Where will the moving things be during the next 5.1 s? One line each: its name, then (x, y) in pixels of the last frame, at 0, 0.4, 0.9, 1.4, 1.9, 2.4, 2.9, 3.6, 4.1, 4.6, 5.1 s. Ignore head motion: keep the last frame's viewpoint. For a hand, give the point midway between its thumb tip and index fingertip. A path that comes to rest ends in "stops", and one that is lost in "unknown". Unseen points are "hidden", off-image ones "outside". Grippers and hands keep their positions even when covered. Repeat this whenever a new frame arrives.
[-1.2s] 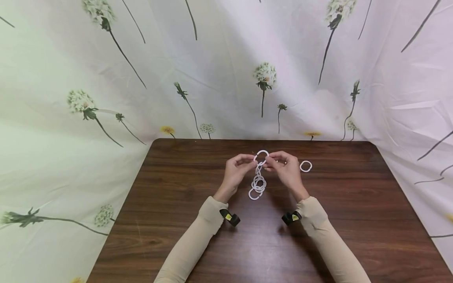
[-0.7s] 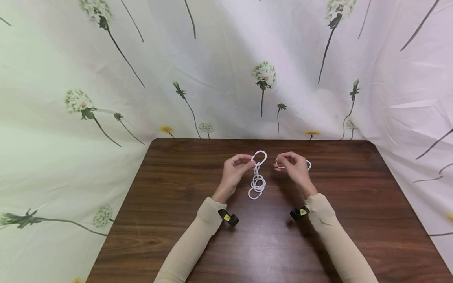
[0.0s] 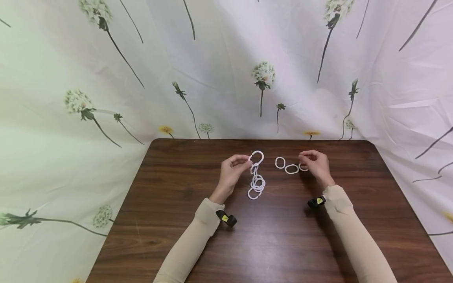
white plastic ring: (304, 166) (304, 166) (305, 166) (306, 167) (307, 169) (310, 171) (307, 168) (296, 160) (283, 156) (274, 155) (266, 156)
right hand: (291, 155) (295, 157) (294, 161) (294, 163) (296, 167) (300, 168) (302, 167) (291, 159) (279, 156) (270, 154) (262, 155)

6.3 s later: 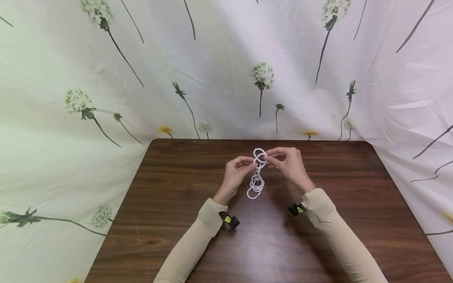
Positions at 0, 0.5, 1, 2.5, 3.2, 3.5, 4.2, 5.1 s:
right hand: (256, 156) (257, 154) (258, 153) (256, 154) (278, 159) (283, 161) (282, 166) (281, 167)

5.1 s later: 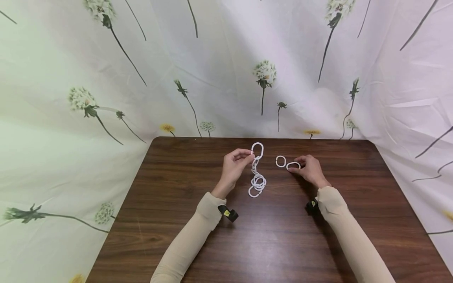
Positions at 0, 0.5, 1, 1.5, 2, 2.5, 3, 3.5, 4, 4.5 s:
white plastic ring: (258, 150) (257, 151) (257, 152) (258, 154) (259, 155) (261, 157) stops
white plastic ring: (293, 167) (297, 169) (297, 172) (295, 167) (287, 159) (279, 152) (272, 151) (267, 150) (263, 152) (263, 153)
right hand: (283, 165) (287, 166) (291, 170) (289, 166) (282, 158) (274, 151) (268, 150) (263, 150) (259, 151) (259, 153)

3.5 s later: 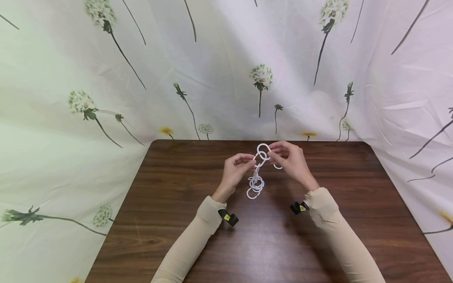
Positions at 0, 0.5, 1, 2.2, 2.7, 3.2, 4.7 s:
right hand: (260, 151) (257, 153) (256, 154) (251, 157) (254, 154) (258, 150) (254, 152)

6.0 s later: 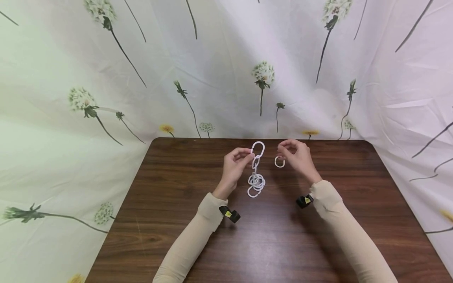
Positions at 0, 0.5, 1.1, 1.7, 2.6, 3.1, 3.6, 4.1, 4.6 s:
white plastic ring: (280, 162) (280, 162) (280, 161) (280, 161) (280, 162) (283, 162) (281, 159) (278, 156) (274, 148)
right hand: (269, 147) (273, 151) (271, 159) (270, 160) (270, 161) (272, 161) (271, 159) (268, 155) (265, 147)

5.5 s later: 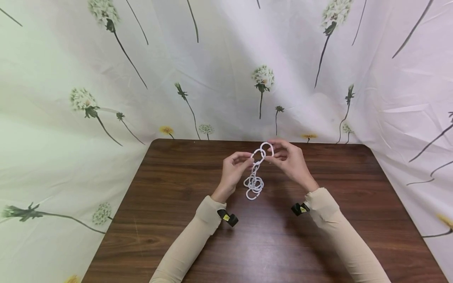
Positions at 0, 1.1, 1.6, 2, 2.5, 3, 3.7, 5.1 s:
white plastic ring: (258, 156) (260, 158) (261, 159) (260, 160) (260, 160) (261, 162) (264, 160) (277, 160)
white plastic ring: (267, 150) (262, 152) (262, 152) (261, 154) (268, 152) (270, 153) (267, 150) (283, 150)
left hand: (243, 157) (245, 158) (246, 159) (247, 160) (245, 160) (246, 161) (246, 161) (239, 185)
right hand: (258, 150) (253, 152) (253, 152) (251, 154) (259, 150) (261, 149) (262, 147) (278, 148)

